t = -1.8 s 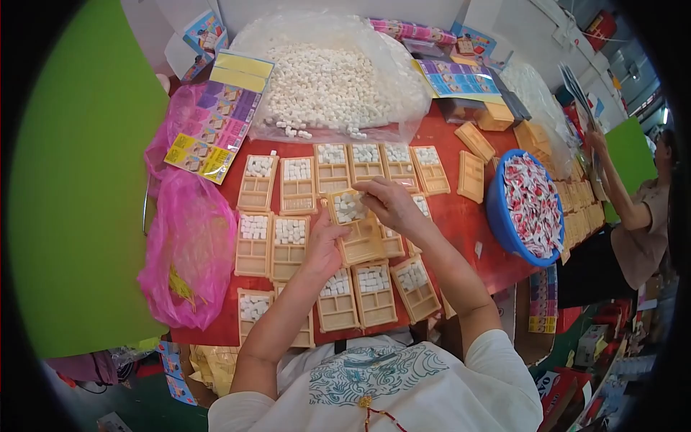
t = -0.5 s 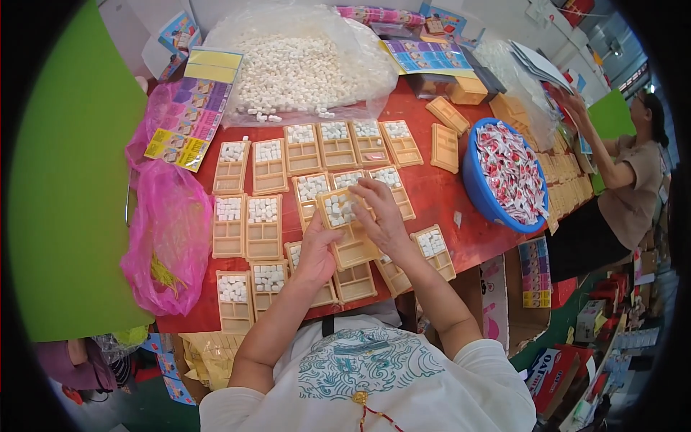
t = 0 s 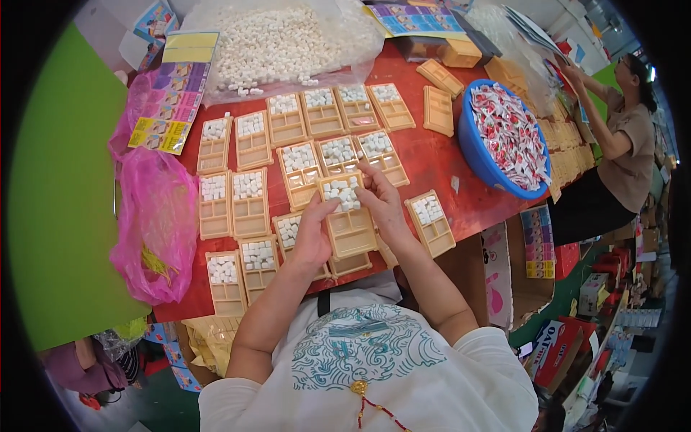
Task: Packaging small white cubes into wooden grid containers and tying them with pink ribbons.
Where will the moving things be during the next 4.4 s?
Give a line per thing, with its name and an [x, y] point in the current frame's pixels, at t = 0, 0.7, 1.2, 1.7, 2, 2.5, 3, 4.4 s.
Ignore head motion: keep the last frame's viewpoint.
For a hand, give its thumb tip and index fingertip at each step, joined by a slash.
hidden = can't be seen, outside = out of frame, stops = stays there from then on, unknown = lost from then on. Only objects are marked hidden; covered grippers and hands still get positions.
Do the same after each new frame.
wooden grid tray with white cubes: [348, 215] [354, 222] [358, 232] [363, 233] [362, 235] [369, 239] [369, 236] [332, 244]
left hand: [336, 203]/[338, 182] [346, 211]/[346, 193] [339, 214]/[346, 200] [342, 216]/[359, 202] [349, 220]/[357, 206] [358, 226]/[361, 202] [353, 222]/[357, 200] [316, 234]/[318, 210]
right hand: [357, 190]/[356, 167] [364, 209]/[367, 177] [367, 216]/[369, 183] [371, 240]/[384, 200] [354, 260]/[362, 215] [379, 235]/[380, 206] [374, 251]/[371, 224] [345, 185]/[346, 181]

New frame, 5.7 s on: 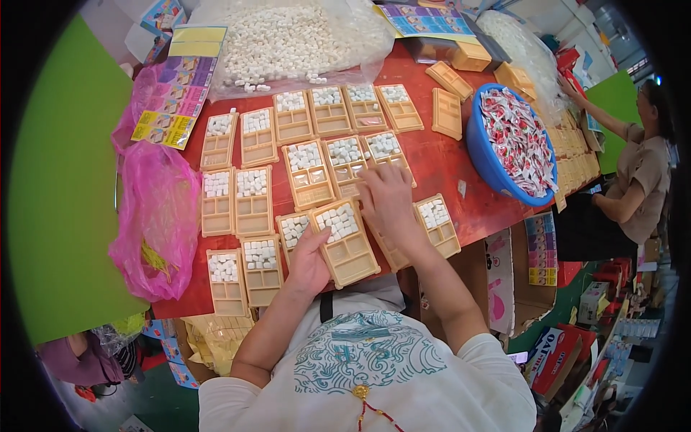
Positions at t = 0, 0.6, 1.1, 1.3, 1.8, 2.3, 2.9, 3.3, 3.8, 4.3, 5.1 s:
wooden grid tray with white cubes: [344, 243] [340, 235] [350, 249] [344, 266] [269, 257] [287, 264] [308, 265] [384, 234] [433, 168] [423, 159] [420, 159]
left hand: [328, 229]/[332, 207] [315, 218]/[330, 201] [331, 234]/[340, 215] [327, 253]/[336, 232] [242, 254]/[249, 229] [260, 259]/[267, 236] [284, 257]/[290, 232] [371, 219]/[378, 200] [437, 238]/[450, 216] outside [379, 256]/[396, 242]
right hand: [358, 190]/[359, 177] [355, 201]/[358, 198] [359, 229]/[359, 223] [403, 212]/[406, 211] [399, 223]/[402, 221] [355, 216]/[358, 213] [360, 219]/[360, 212] [400, 242]/[397, 215] [445, 171]/[441, 154] [440, 159]/[444, 146] [423, 150]/[426, 148]

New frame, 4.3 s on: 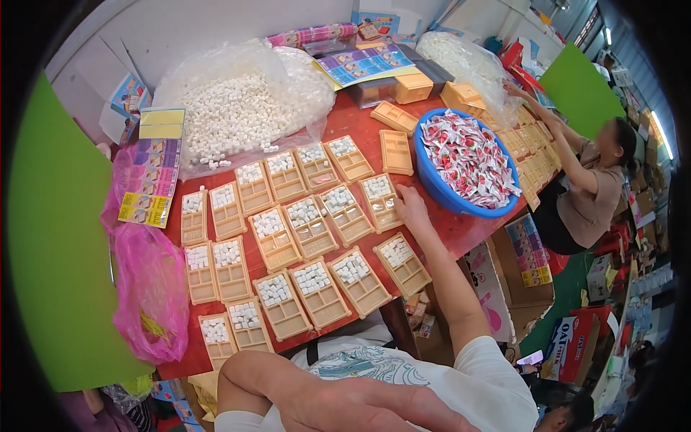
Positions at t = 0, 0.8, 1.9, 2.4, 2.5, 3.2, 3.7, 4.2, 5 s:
bunch of thin yellow-green sticks: hidden hidden hidden hidden hidden hidden [149, 300] [148, 299] [156, 334]
left hand: outside [338, 304]/[352, 289] [156, 298]/[154, 288] [165, 319]/[154, 301] [165, 317]/[155, 301] [158, 303]/[146, 294] [145, 304]/[138, 293] [148, 305]/[147, 295] [154, 328]/[152, 320]
right hand: [397, 198]/[400, 185] [377, 195]/[378, 192] [331, 271]/[324, 269] [322, 294]/[315, 292] [325, 295]/[318, 294] [322, 301]/[316, 299] [328, 302]/[321, 300] [321, 296]/[316, 294] [307, 301]/[301, 298]

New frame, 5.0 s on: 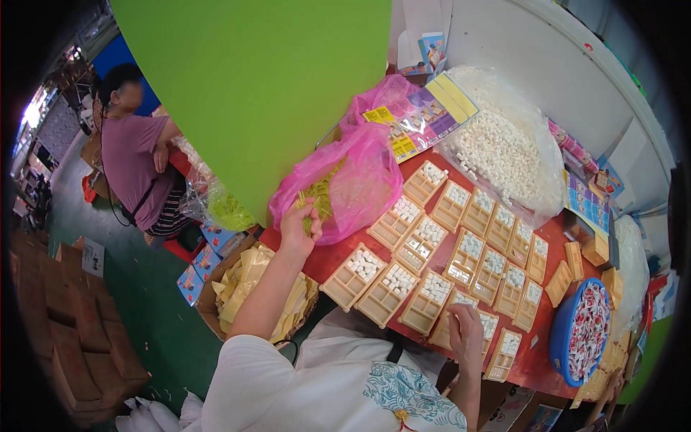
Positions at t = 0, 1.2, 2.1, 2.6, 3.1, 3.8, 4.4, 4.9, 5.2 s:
bunch of thin yellow-green sticks: [306, 211] [393, 235] [418, 248] [429, 267] [432, 277] [447, 281] [456, 286] [457, 294] [463, 292]
left hand: [312, 206]/[313, 199] [399, 220]/[405, 225] [428, 237]/[432, 243] [444, 256]/[446, 264] [445, 269]/[449, 269] [460, 274]/[464, 278] [470, 282]/[476, 278] [472, 292]/[480, 277] [478, 290]/[482, 276]
right hand: [453, 315]/[452, 310] [431, 196]/[432, 198] [455, 206]/[457, 208] [454, 249]/[455, 250] [489, 227]/[488, 229] [463, 266]/[465, 265] [509, 239]/[510, 240] [475, 285]/[476, 284] [486, 283]/[487, 281]

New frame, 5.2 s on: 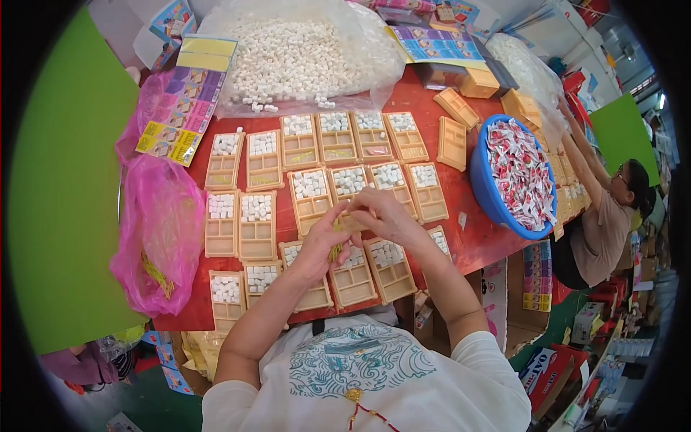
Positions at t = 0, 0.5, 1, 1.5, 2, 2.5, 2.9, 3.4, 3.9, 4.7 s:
bunch of thin yellow-green sticks: [337, 240] [341, 235] [338, 236] [332, 231] [340, 241] [337, 239] [333, 243] [334, 238] [350, 242] [347, 230]
left hand: [349, 230]/[349, 206] [353, 232]/[352, 201] [352, 227]/[357, 206] [337, 215]/[345, 202] [351, 236]/[353, 205] [348, 229]/[351, 206] [342, 232]/[347, 214] [344, 234]/[346, 208] [360, 238]/[360, 213] [353, 213]/[353, 213]
right hand: [355, 213]/[355, 210] [351, 220]/[354, 215] [361, 215]/[362, 212] [360, 217]/[357, 213] [358, 224]/[358, 218] [378, 179]/[378, 181] [388, 132]/[390, 133] [390, 150]/[392, 148] [363, 227]/[368, 225] [415, 162]/[416, 163]

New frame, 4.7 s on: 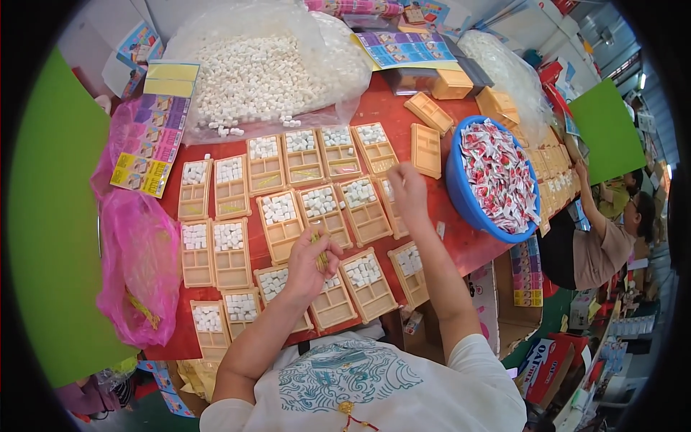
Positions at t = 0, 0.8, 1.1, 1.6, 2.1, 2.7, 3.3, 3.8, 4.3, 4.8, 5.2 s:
bunch of thin yellow-green sticks: [321, 252] [348, 279] [353, 286] [356, 296] [343, 298] [332, 292] [311, 297] [298, 296] [280, 300] [268, 302] [240, 317]
left hand: [325, 235]/[325, 234] [357, 264]/[362, 267] [361, 273]/[369, 270] [367, 286]/[375, 286] [353, 293]/[361, 280] [338, 289]/[340, 262] [319, 293]/[320, 259] [301, 287]/[305, 262] [286, 298]/[284, 261] [276, 308]/[263, 260] [237, 304]/[236, 281]
right hand: [388, 175]/[389, 176] [386, 243]/[389, 242] [424, 212]/[425, 211] [369, 277]/[372, 272] [387, 219]/[390, 216] [344, 268]/[347, 266] [332, 250]/[334, 247] [312, 244]/[315, 243] [287, 247]/[287, 240] [264, 291]/[265, 284] [245, 255]/[247, 252]

